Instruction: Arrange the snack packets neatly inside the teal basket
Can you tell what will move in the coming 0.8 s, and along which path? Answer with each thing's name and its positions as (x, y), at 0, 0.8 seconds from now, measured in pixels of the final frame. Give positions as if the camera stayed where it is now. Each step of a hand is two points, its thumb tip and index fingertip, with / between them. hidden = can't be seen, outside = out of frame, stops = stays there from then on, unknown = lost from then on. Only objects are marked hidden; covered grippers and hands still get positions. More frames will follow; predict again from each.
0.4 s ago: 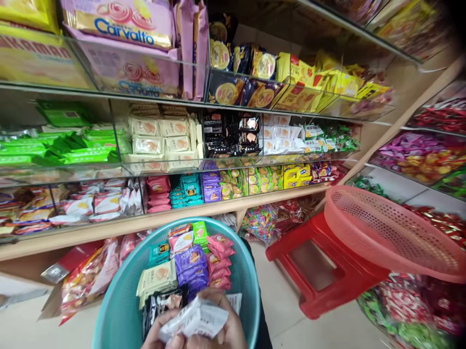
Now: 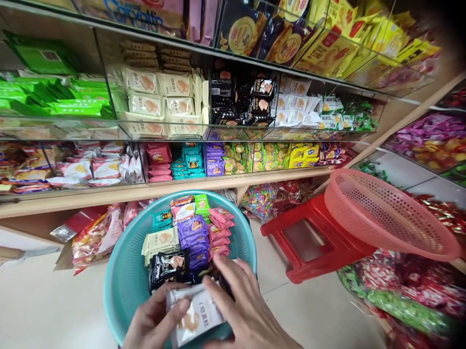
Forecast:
small stack of white snack packets: (195, 314) (229, 263)
right hand: outside/(209, 275) (241, 261)/(235, 254)

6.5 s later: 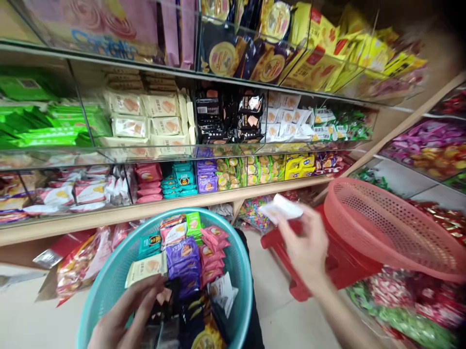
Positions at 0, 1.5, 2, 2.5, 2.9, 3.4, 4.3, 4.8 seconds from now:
small stack of white snack packets: (224, 292) (217, 293) (215, 291) (213, 291) (216, 293) (221, 292) (221, 292) (221, 301)
single white snack packet: (282, 208) (207, 265) (206, 269) (203, 269) (206, 271) (218, 280) hidden hidden
right hand: (278, 217)/(289, 204) (224, 304)/(218, 267) (227, 306)/(221, 278) (225, 297)/(220, 279) (227, 289)/(221, 282) (234, 295)/(223, 272) (243, 304)/(224, 263) (239, 311)/(224, 267)

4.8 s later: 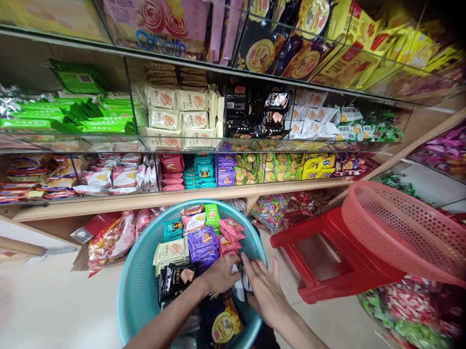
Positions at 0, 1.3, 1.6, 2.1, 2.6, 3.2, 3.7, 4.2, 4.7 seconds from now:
left hand: (238, 277)/(245, 273) (239, 277)/(251, 266) (246, 269)/(253, 272) (255, 270)/(256, 272) (252, 265)/(256, 265) (240, 268)/(246, 273) (239, 270)/(245, 274) (240, 273)/(249, 273) (239, 272)/(251, 265)
right hand: (257, 296)/(242, 255) (250, 292)/(243, 269) (258, 291)/(252, 262) (258, 283)/(270, 260) (249, 291)/(246, 279) (253, 307)/(243, 254) (251, 291)/(242, 252) (250, 301)/(241, 253) (252, 298)/(239, 248)

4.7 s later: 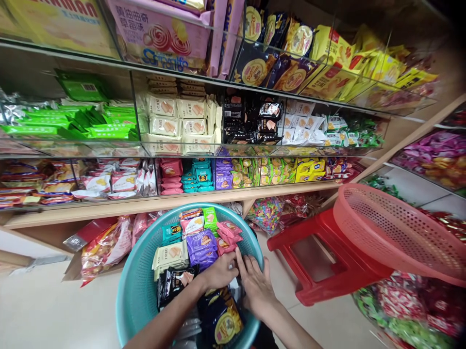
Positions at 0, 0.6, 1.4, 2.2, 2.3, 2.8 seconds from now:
small stack of white snack packets: (236, 288) (238, 292) (238, 292) (240, 281) (240, 281) (242, 277)
left hand: (238, 273)/(250, 266) (241, 281)/(248, 282) (236, 282)/(242, 284) (239, 266)/(241, 269) (239, 267)/(241, 270) (237, 276)/(252, 261)
right hand: (251, 299)/(238, 250) (249, 281)/(244, 250) (246, 278)/(242, 280) (247, 292)/(245, 260) (247, 292)/(244, 256) (253, 287)/(245, 257)

